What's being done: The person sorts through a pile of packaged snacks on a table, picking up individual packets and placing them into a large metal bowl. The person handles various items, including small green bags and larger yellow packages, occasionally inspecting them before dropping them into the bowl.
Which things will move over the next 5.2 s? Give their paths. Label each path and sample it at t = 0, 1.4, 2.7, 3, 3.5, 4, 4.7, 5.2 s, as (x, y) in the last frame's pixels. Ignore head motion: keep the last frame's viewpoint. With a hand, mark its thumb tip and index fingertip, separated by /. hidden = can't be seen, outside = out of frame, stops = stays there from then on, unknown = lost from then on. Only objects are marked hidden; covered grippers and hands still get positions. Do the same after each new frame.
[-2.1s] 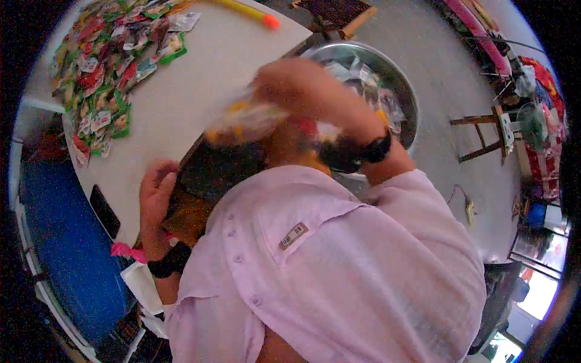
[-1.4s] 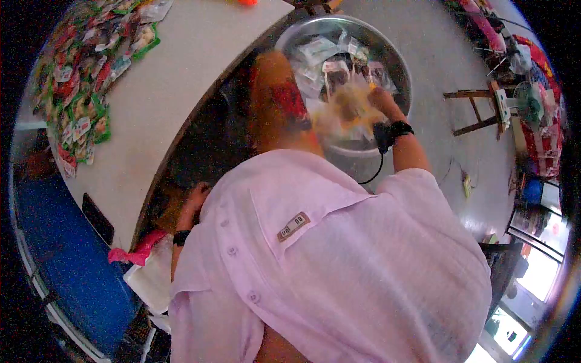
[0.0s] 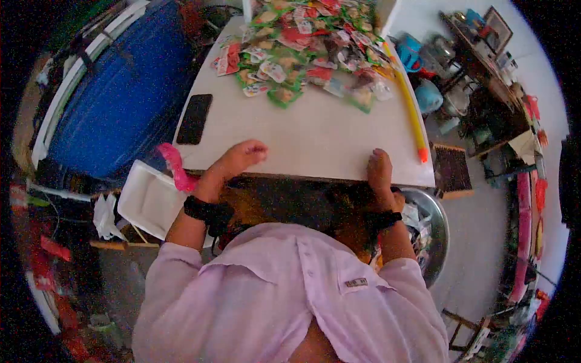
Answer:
green snack packet: (362, 96) (362, 96) (362, 96) (362, 96) (362, 96) (362, 96) (355, 96) (350, 96)
left hand: (262, 158)/(264, 153) (147, 180)/(148, 179) (291, 145)/(287, 140) (296, 147)/(289, 141) (286, 141)/(282, 143) (282, 142)/(279, 138) (284, 147)/(283, 139) (285, 145)/(284, 138)
right hand: (374, 159)/(376, 153) (365, 158)/(369, 156) (292, 154)/(289, 146) (288, 155)/(292, 148) (298, 149)/(301, 148) (295, 137)/(298, 136) (358, 99)/(363, 98) (356, 103)/(363, 94)

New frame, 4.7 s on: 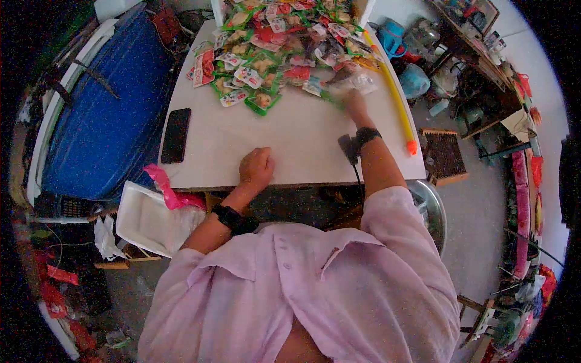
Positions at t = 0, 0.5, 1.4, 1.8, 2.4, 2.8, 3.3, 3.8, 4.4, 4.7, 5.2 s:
green snack packet: (339, 93) (333, 96) (305, 147) (307, 159) (310, 172) (310, 173) (301, 160) (272, 165) (265, 165) stops
green snack packet: (262, 100) (262, 100) (262, 100) (262, 100) (262, 100) (262, 100) (262, 100) (262, 100) (262, 100) (264, 97) (288, 132)
clear plastic bag: (284, 161) (286, 161) (293, 161) (296, 159) (301, 168) (305, 167) (296, 157) (277, 156) (271, 152) (268, 150) hidden
left hand: (269, 159)/(267, 151) (270, 157)/(268, 149) (278, 161)/(280, 152) (283, 158)/(279, 155) (287, 160)/(282, 149) (287, 159)/(283, 154) (281, 158)/(279, 152) (288, 168)/(289, 160) (274, 131)/(272, 118) (260, 108)/(260, 97) (272, 132)/(275, 122)
right hand: (342, 97)/(347, 95) (341, 102)/(347, 92) (321, 129)/(333, 119) (322, 162)/(327, 147) (333, 158)/(335, 154) (323, 162)/(327, 150) (304, 165)/(313, 155) (294, 157)/(297, 157) (309, 149)/(312, 144) (308, 150)/(311, 144) (324, 138)/(325, 131)

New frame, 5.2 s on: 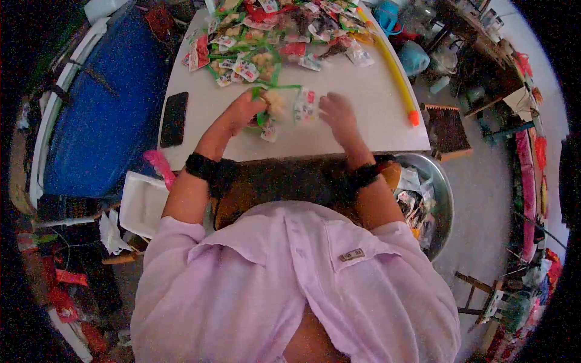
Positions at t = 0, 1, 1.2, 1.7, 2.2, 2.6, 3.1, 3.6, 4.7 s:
green snack packet: (266, 125) (266, 125) (266, 125) (266, 125) (266, 125) (266, 125) (261, 143) (393, 262) hidden
green snack packet: (285, 103) (314, 138) (305, 139) (265, 128) (243, 132) (240, 132) (241, 132) (319, 211) hidden
clear plastic bag: hidden hidden hidden hidden hidden hidden (257, 132) (308, 202) hidden
left hand: (268, 103)/(271, 94) (279, 143)/(274, 141) (280, 143)/(276, 141) (282, 145)/(276, 145) (278, 155)/(274, 150) (277, 161)/(277, 142) (254, 152)/(256, 145) (303, 171)/(307, 168) (264, 189)/(263, 186)
right hand: (322, 107)/(323, 101) (325, 145)/(324, 139) (318, 146)/(320, 137) (285, 143)/(291, 134) (274, 146)/(270, 139) (300, 139)/(301, 130) (291, 141)/(287, 135) (330, 193)/(333, 182) (436, 206)/(437, 204)

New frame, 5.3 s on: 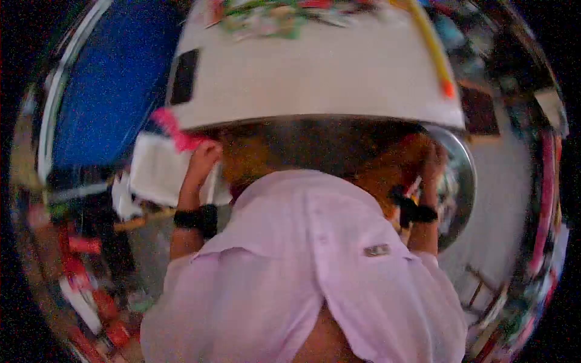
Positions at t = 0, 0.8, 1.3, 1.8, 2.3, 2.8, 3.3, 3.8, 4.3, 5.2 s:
green snack packet: (285, 23) (285, 23) (285, 23) (285, 23) (285, 23) (285, 23) (285, 23) (285, 23) (275, 17) (339, 74)
clear plastic bag: hidden hidden hidden (152, 112) (288, 94) (290, 95) (291, 93) (286, 89) (279, 86) (290, 91)
left hand: (218, 150)/(218, 148) (180, 175)/(178, 174) (175, 178)/(174, 178) (178, 108)/(178, 108) (282, 84)/(278, 83) (285, 84)/(281, 82) (283, 79)/(279, 80) (272, 83)/(268, 79) (274, 84)/(273, 81) (275, 87)/(272, 77)
right hand: (430, 146)/(430, 142) (417, 141)/(419, 135) (418, 142)/(421, 135) (394, 100)/(395, 92) (287, 79)/(288, 76) (287, 75)/(286, 81) (292, 85)/(292, 82) (286, 73)/(288, 67) (254, 34)/(261, 17) (351, 59)/(360, 57)

